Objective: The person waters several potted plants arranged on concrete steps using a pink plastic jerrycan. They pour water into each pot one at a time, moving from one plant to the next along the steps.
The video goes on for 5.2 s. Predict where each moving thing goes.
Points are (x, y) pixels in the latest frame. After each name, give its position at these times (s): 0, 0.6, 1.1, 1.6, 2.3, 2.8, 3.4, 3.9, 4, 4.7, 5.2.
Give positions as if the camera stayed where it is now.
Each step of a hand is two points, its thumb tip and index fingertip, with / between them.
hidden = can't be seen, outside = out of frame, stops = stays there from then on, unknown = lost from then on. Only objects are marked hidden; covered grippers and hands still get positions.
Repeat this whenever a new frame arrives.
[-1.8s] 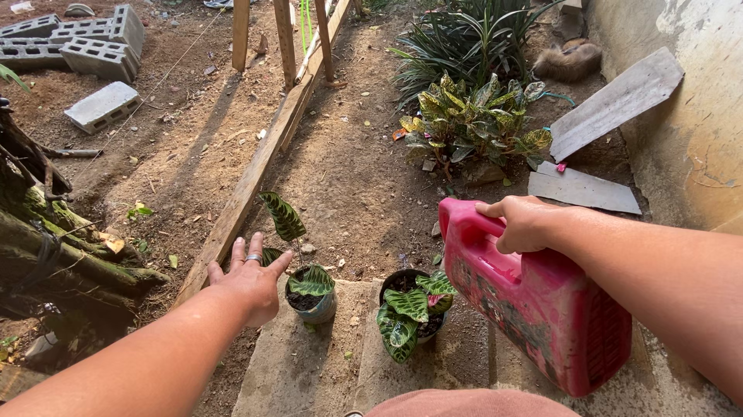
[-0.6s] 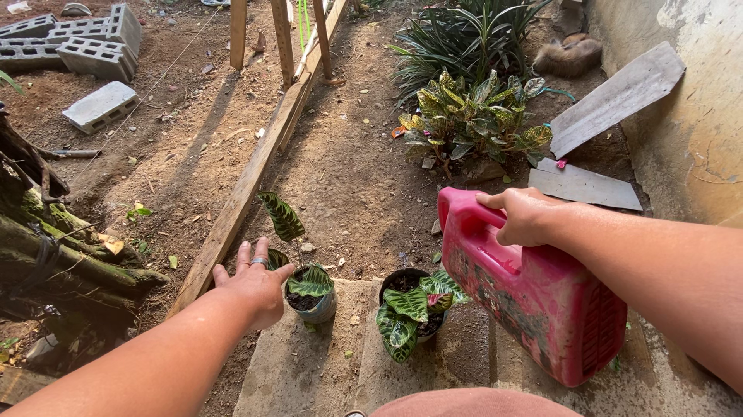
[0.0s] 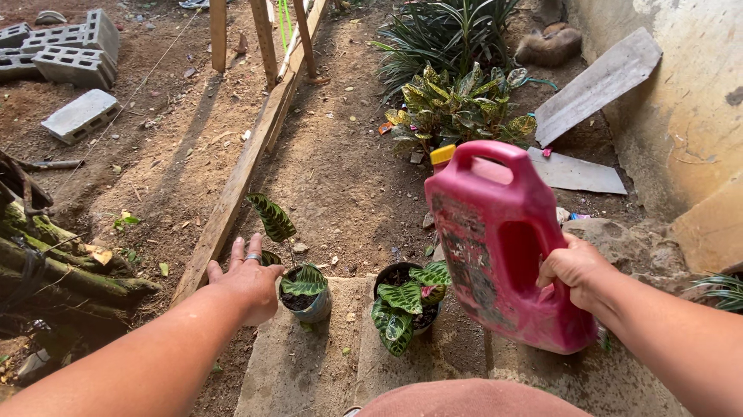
pink plastic jerrycan: (506, 248) (535, 310) (547, 317) (553, 305) (545, 308) (552, 311) (549, 314) (542, 306) (541, 305) (536, 299) (525, 288)
left hand: (246, 300)/(283, 265) (249, 301)/(287, 268) (255, 309)/(288, 273) (255, 306)/(288, 274) (252, 298)/(295, 255) (248, 297)/(291, 255) (248, 290)/(295, 240) (300, 259)/(307, 211) (302, 250)/(302, 205) (297, 237)/(293, 196) (297, 209)/(275, 178)
right hand: (543, 278)/(535, 239) (522, 278)/(530, 271) (508, 261)/(528, 268) (508, 241)/(533, 245) (503, 248)/(529, 253) (509, 243)/(535, 241) (507, 245)/(532, 243) (503, 241)/(526, 242) (502, 242)/(526, 245) (500, 243)/(523, 246) (516, 263)/(533, 255)

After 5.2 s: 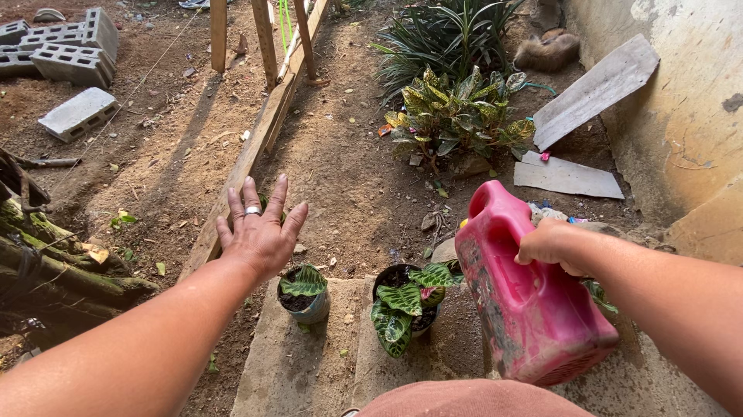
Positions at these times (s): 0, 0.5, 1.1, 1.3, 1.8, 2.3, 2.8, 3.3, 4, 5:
pink plastic jerrycan: (528, 287) (541, 305) (545, 308) (550, 309) (545, 316) (544, 313) (546, 314) (545, 312) (524, 304) (533, 311)
left hand: (305, 207)/(282, 176) (305, 212)/(286, 183) (305, 229)/(288, 200) (305, 233)/(290, 205) (311, 238)/(295, 208) (305, 236)/(292, 207) (302, 235)/(291, 207) (300, 232)/(289, 204) (297, 237)/(285, 206) (292, 233)/(279, 203)
right hand: (520, 262)/(536, 255) (518, 267)/(534, 259) (509, 255)/(526, 253) (513, 254)/(531, 250) (507, 265)/(527, 259) (507, 261)/(524, 258) (506, 265)/(521, 263) (507, 263)/(519, 258) (491, 266)/(498, 255) (519, 278)/(514, 260)

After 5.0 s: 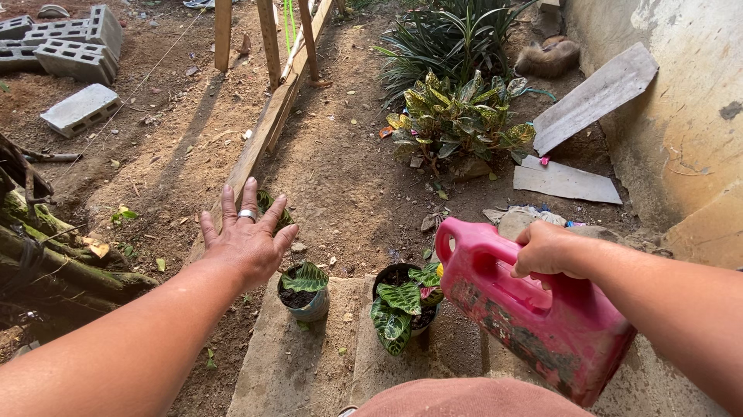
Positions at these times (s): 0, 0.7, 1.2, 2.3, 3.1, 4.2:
pink plastic jerrycan: (533, 307) (578, 285) (576, 266) (566, 260) (563, 256) (579, 284)
right hand: (519, 275)/(514, 257) (573, 258)/(546, 233) (578, 248)/(544, 221) (558, 248)/(537, 217) (555, 242)/(532, 211) (568, 253)/(553, 226)

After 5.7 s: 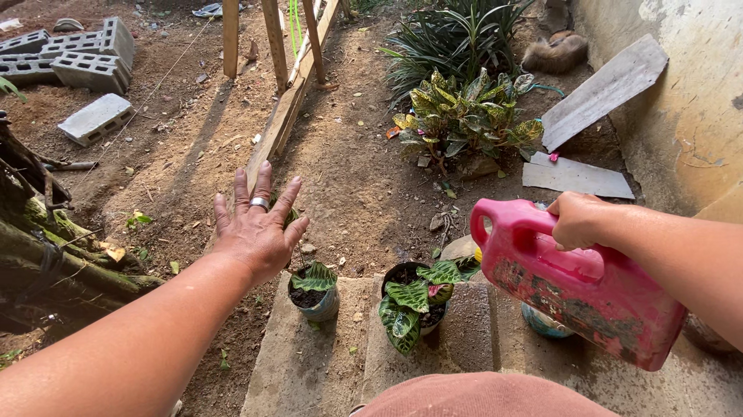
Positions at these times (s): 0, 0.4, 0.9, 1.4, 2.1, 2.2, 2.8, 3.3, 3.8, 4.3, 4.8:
pink plastic jerrycan: (579, 281) (585, 279) (589, 272) (590, 266) (595, 275) (595, 277) (587, 269) (580, 274) (578, 270) (582, 272) (585, 277)
left hand: (306, 219)/(298, 180) (301, 228)/(294, 191) (299, 231)/(292, 193) (297, 230)/(289, 192) (303, 223)/(293, 186) (304, 223)/(295, 187) (312, 219)/(304, 185) (310, 221)/(302, 185) (311, 223)/(302, 187) (311, 228)/(301, 193) (317, 235)/(305, 201)
right hand: (561, 246)/(544, 223) (571, 243)/(548, 223) (583, 236)/(547, 214) (583, 226)/(557, 211) (586, 240)/(562, 214) (588, 242)/(561, 213) (588, 238)/(553, 212) (576, 247)/(549, 215) (574, 246)/(549, 212) (572, 247)/(557, 212) (576, 246)/(575, 234)

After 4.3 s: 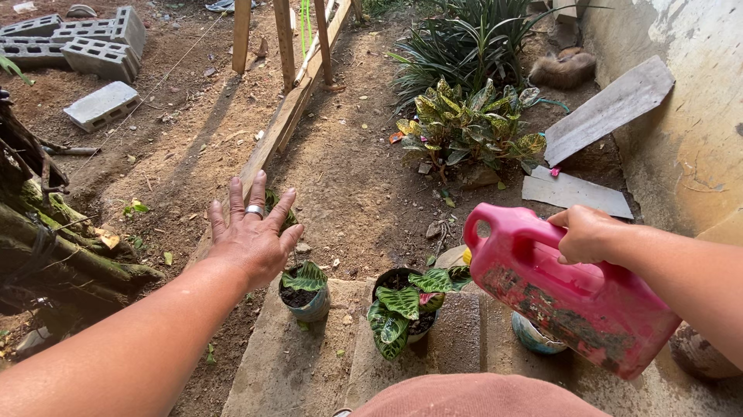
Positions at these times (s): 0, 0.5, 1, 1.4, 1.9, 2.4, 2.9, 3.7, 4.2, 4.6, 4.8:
pink plastic jerrycan: (570, 287) (573, 292) (492, 261) (435, 266) (336, 257) (289, 270) (300, 263) (295, 230) (289, 228) (294, 226) (297, 225)
left hand: (299, 227)/(292, 192) (304, 235)/(295, 200) (359, 243)/(358, 225) (406, 238)/(388, 207) (337, 234)/(355, 220) (306, 235)/(327, 232) (320, 231)/(345, 229) (309, 215)/(336, 209) (315, 224)/(328, 203) (305, 199)/(335, 200) (308, 200)/(338, 202)
right hand: (560, 261)/(549, 225) (565, 261)/(565, 248) (504, 270)/(501, 250) (440, 208)/(432, 221) (437, 185)/(441, 196) (518, 239)/(542, 204) (533, 247)/(556, 211) (541, 269)/(561, 231) (544, 272)/(563, 236) (539, 272)/(555, 234) (538, 272)/(554, 234)

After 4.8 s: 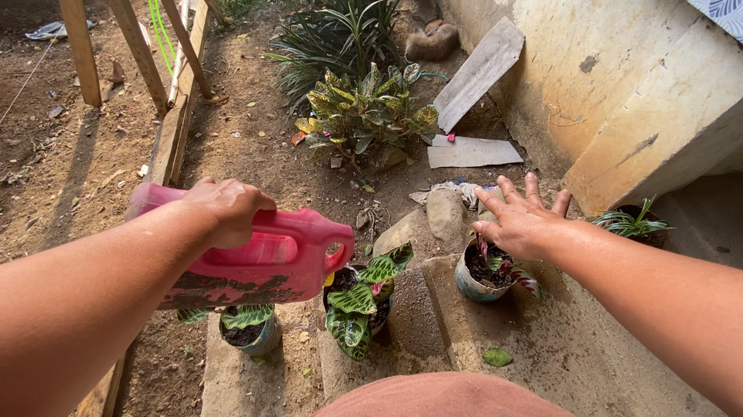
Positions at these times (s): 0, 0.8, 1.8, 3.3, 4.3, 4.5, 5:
pink plastic jerrycan: (238, 253) (247, 256) (252, 259) (239, 260) (235, 232) (234, 233) (239, 222)
left hand: (242, 223)/(274, 217) (257, 226)/(288, 219) (267, 228)/(290, 223) (240, 228)/(275, 224) (247, 206)/(281, 200) (245, 206)/(280, 201) (248, 191)/(288, 187)

